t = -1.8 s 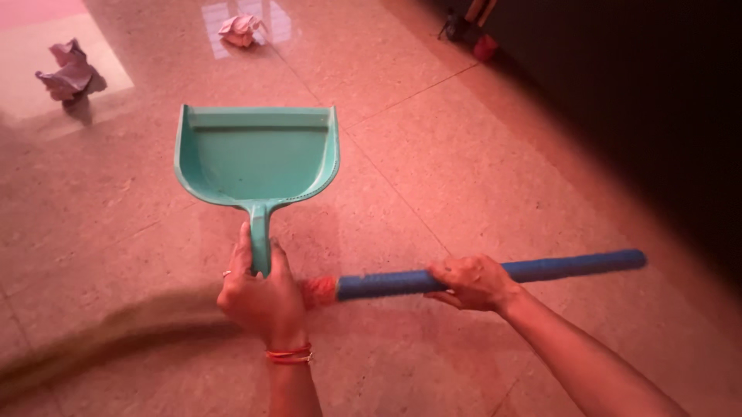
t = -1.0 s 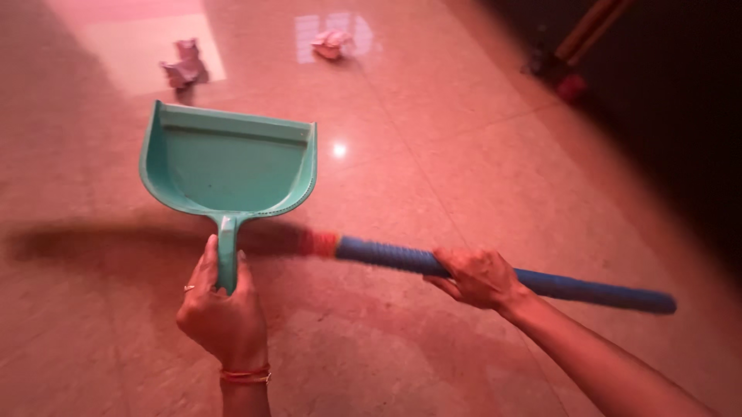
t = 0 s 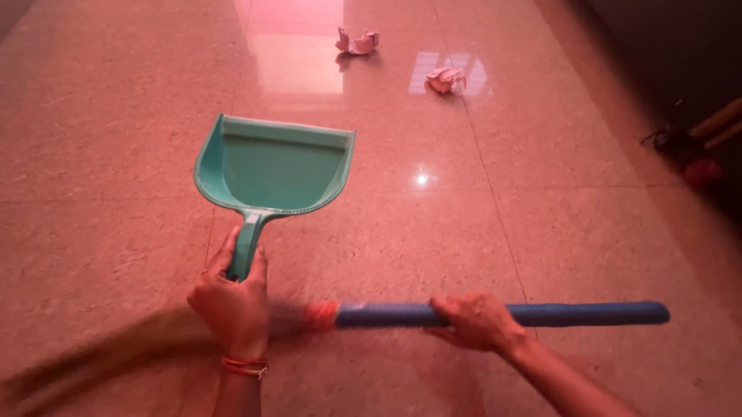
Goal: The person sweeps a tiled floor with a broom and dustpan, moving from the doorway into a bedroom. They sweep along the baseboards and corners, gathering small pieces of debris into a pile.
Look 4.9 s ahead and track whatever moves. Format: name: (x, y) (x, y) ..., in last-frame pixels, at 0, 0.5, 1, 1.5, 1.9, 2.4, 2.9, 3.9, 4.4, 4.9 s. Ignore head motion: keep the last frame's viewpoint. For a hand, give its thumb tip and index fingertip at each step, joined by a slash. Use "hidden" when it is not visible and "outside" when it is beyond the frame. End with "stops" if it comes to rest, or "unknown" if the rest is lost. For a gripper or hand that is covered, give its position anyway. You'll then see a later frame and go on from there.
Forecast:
teal plastic dustpan: (274, 173) (222, 188) (170, 178) (162, 186) (82, 216) outside outside outside outside (33, 232)
grass broom with blue handle: (341, 315) (396, 187) (278, 272) (319, 198) (267, 228) (215, 239) (188, 222) (71, 282) (238, 153) (259, 233)
left hand: (258, 249)/(234, 226) (205, 255)/(180, 235) (178, 250)/(153, 243) (175, 257)/(150, 252) (112, 287)/(84, 289) (50, 322)/(13, 325) (43, 349)/(9, 353) outside (31, 348)/outside (67, 313)/(37, 312)
right hand: (430, 328)/(439, 305) (448, 250)/(472, 245) (358, 293)/(374, 278) (375, 251)/(398, 243) (340, 256)/(356, 235) (295, 257)/(316, 243) (264, 246)/(285, 232) (167, 286)/(191, 265) (285, 194)/(308, 187) (335, 260)/(356, 248)

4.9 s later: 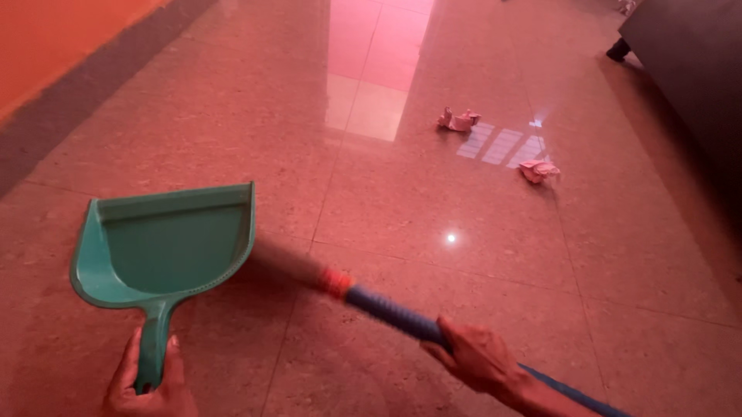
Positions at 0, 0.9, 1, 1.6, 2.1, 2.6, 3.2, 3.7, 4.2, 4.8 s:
teal plastic dustpan: (166, 253) (341, 214) (356, 213) (364, 213) (214, 254) (113, 313) outside outside (16, 377) (110, 323)
grass broom with blue handle: (352, 294) (415, 321) (426, 367) (510, 245) (382, 283) (249, 372) outside outside (125, 333) (291, 226)
left hand: (172, 341)/(146, 333) (288, 279)/(270, 256) (292, 268)/(281, 245) (311, 270)/(297, 243) (179, 334)/(151, 316) (76, 412)/(43, 401) outside outside outside outside
right hand: (428, 344)/(447, 335) (499, 375)/(511, 360) (519, 406)/(526, 382) (558, 317)/(576, 320) (452, 329)/(463, 315) (347, 381)/(365, 357) outside/(294, 413) outside (211, 351)/(236, 329) (338, 272)/(357, 267)

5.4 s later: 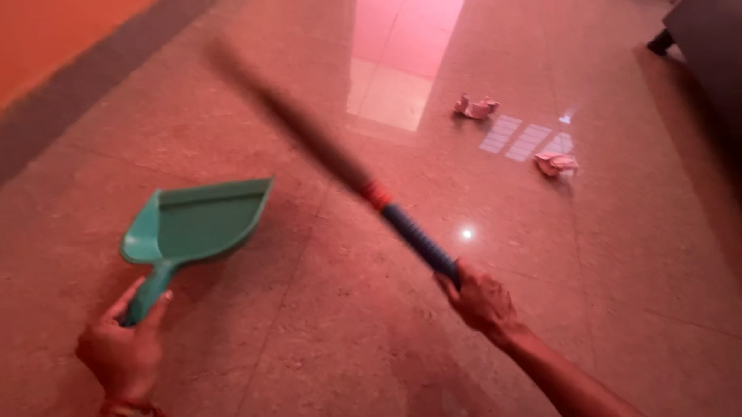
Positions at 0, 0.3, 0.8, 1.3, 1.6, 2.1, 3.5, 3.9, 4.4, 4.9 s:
teal plastic dustpan: (195, 226) (204, 210) (217, 207) (230, 194) (249, 178) (306, 192) (478, 166) (466, 149) (470, 152) (491, 149)
grass broom with blue handle: (388, 210) (425, 258) (446, 221) (511, 241) (450, 291) (526, 280) (666, 288) (560, 197) (627, 320) (516, 205)
crumpled paper ball: (556, 164) (556, 164) (556, 164) (556, 164) (556, 164) (556, 164) (556, 164) (490, 134) (438, 109) (438, 109)
left hand: (166, 290)/(140, 283) (176, 277)/(153, 269) (187, 271)/(164, 263) (196, 257)/(175, 244) (208, 239)/(189, 225) (258, 240)/(245, 218) (422, 189)/(417, 165) (411, 171)/(406, 151) (421, 170)/(418, 151) (434, 170)/(431, 147)
right hand: (440, 278)/(457, 276) (479, 312)/(494, 302) (490, 293)/(505, 301) (546, 307)/(567, 315) (520, 361)/(533, 357) (577, 352)/(595, 355) (649, 334)/(645, 364) (575, 248)/(578, 273) (572, 327)/(550, 333) (483, 246)/(462, 257)

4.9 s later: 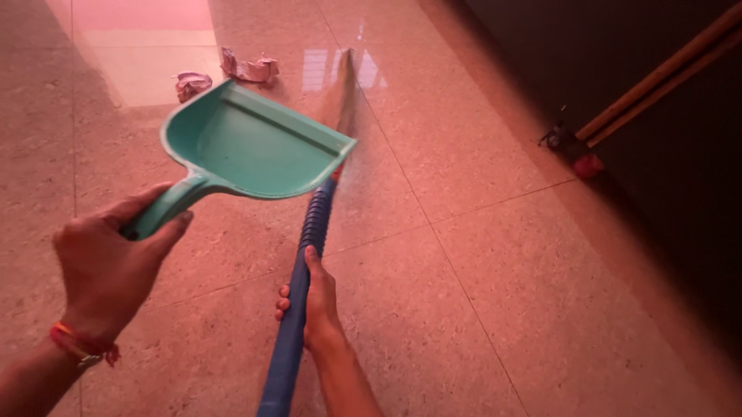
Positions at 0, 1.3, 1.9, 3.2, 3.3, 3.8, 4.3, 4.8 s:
teal plastic dustpan: (252, 146) (206, 130) (206, 148) outside outside outside outside outside
grass broom with blue handle: (328, 183) (374, 256) (329, 175) (265, 115) (238, 124) (220, 270) (198, 117) outside
elongated crumpled paper: (250, 68) (250, 68) (250, 68) (250, 68) (250, 68) (250, 68) (177, 42) (239, 32)
crumpled paper ball: (194, 86) (194, 86) (194, 86) (194, 86) (194, 86) (194, 86) (199, 57) (265, 21)
left hand: (186, 213)/(164, 182) (130, 207)/(104, 175) (145, 213)/(123, 184) outside outside outside outside outside
right hand: (315, 248)/(302, 268) (317, 307)/(291, 318) (320, 245)/(308, 274) (302, 201)/(326, 221) (305, 206)/(339, 203) (317, 283)/(335, 261) (255, 170)/(291, 163) (93, 280)/(119, 250)

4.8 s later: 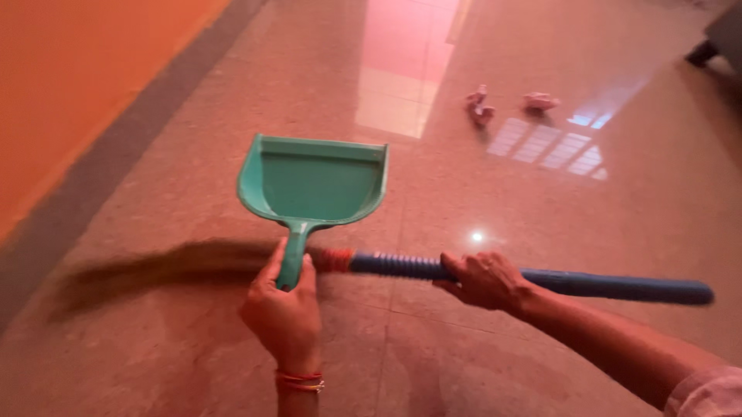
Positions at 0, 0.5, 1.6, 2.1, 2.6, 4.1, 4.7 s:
teal plastic dustpan: (313, 185) (282, 186) (386, 201) (415, 205) (496, 169) (585, 128) (558, 126)
grass broom with blue handle: (355, 263) (362, 181) (475, 156) (554, 177) (550, 265) (660, 219) (647, 232)
left hand: (305, 251)/(281, 234) (275, 261)/(249, 248) (363, 282)/(345, 262) (384, 275)/(372, 249) (455, 226)/(442, 196) (544, 170)/(535, 150) (524, 164)/(514, 146)
right hand: (437, 283)/(456, 269) (412, 223)/(431, 221) (521, 207)/(534, 209) (588, 221)/(605, 231) (634, 305)/(641, 295) (716, 279)/(727, 297) (615, 269)/(592, 287)

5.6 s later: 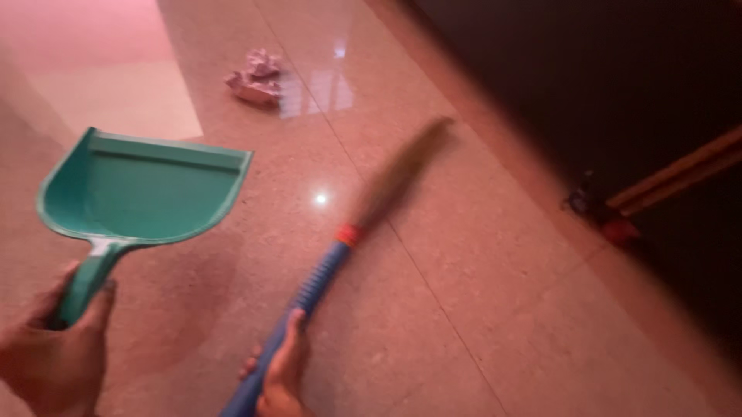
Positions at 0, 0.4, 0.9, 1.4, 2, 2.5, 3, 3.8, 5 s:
teal plastic dustpan: (144, 195) (139, 194) (188, 191) (217, 191) (221, 192) (245, 193) (223, 106) (283, 119) (221, 137)
grass broom with blue handle: (342, 248) (423, 244) (381, 185) (450, 200) (510, 214) (400, 133) (467, 126) (469, 112) (353, 83)
left hand: (101, 291)/(70, 276) (104, 287)/(77, 273) (147, 278)/(120, 264) (176, 275)/(151, 259) (180, 278)/(159, 256) (209, 266)/(193, 243) (179, 169)/(165, 144) (256, 175)/(241, 153) (215, 199)/(187, 186)
right hand: (301, 314)/(275, 330) (380, 286)/(351, 297) (392, 234)/(370, 261) (434, 232)/(415, 250) (492, 235)/(471, 250) (421, 171)/(422, 198) (480, 167)/(492, 196) (485, 172)/(488, 171) (400, 135)/(396, 125)

